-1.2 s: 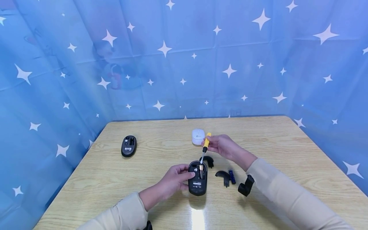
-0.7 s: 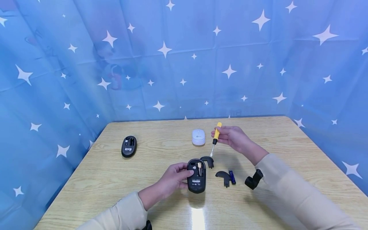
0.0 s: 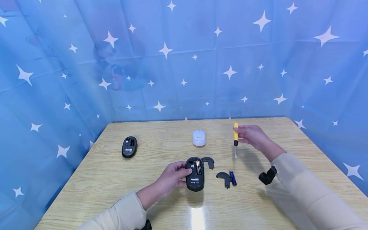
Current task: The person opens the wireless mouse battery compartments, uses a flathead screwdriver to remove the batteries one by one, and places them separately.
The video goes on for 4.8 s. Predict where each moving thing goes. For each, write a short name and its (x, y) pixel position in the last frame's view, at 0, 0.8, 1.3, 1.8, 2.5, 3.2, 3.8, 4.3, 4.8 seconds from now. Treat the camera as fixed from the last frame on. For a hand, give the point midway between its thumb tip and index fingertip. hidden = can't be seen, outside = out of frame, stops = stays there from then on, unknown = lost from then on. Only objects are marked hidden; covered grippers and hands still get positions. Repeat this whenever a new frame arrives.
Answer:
yellow-handled screwdriver: (236, 140) (245, 149) (245, 151) (245, 151) (246, 152) (247, 154) (251, 149) stops
right hand: (241, 128) (248, 135) (247, 139) (246, 140) (245, 141) (245, 141) (240, 135) (222, 144) (208, 157)

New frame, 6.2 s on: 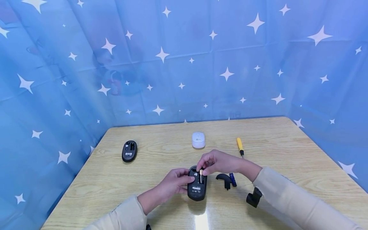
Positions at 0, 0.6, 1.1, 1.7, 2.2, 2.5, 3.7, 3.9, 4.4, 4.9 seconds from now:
black and gold battery: (201, 176) (202, 175) (204, 162) (215, 151) (219, 151) (220, 154) (218, 161) stops
right hand: (205, 173) (205, 170) (208, 157) (216, 145) (223, 146) (223, 149) (220, 158) stops

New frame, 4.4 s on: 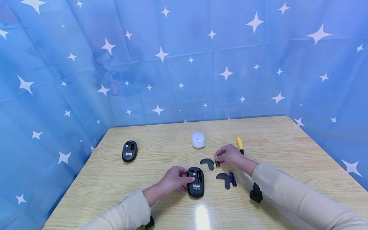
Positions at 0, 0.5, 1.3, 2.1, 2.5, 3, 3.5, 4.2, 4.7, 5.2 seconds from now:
left hand: (197, 179) (196, 179) (194, 179) (190, 160) (192, 146) (197, 142) (200, 143) (201, 143) (200, 142) (198, 139)
right hand: (220, 158) (220, 158) (221, 158) (221, 147) (217, 138) (212, 139) (209, 142) (206, 141) (203, 137) (204, 137)

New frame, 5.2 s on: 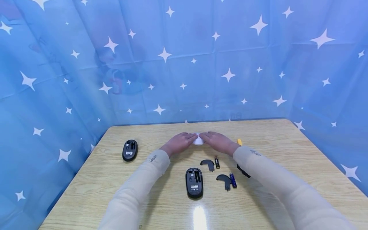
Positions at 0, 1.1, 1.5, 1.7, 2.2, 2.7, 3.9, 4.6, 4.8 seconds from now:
white wireless mouse: (198, 139) (199, 140) (201, 145) (202, 146) (201, 154) (201, 160) (199, 167) stops
white battery cover: hidden hidden hidden hidden (201, 149) (202, 151) (200, 158) stops
left hand: (199, 140) (201, 141) (201, 145) (202, 145) (201, 145) (201, 150) (202, 160) (203, 163) (203, 163)
right hand: (205, 138) (208, 139) (210, 143) (212, 144) (211, 145) (210, 150) (209, 156) (203, 159) (203, 160)

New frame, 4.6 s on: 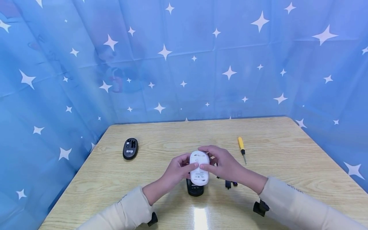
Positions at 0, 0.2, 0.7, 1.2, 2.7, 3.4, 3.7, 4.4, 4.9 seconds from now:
white battery cover: (201, 158) (201, 158) (202, 158) (201, 155) (206, 137) (206, 136) (205, 139) (207, 146) (208, 145)
right hand: (203, 157) (203, 158) (203, 158) (203, 156) (212, 135) (212, 134) (212, 138) (213, 144) (213, 144)

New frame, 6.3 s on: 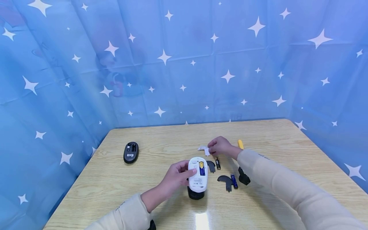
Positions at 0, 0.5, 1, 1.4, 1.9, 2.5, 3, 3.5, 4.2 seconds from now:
yellow-handled screwdriver: (241, 144) (241, 144) (241, 144) (241, 144) (241, 144) (241, 144) (243, 151) stops
right hand: (213, 149) (215, 147) (223, 141) (236, 137) (249, 138) (247, 140) (245, 142) stops

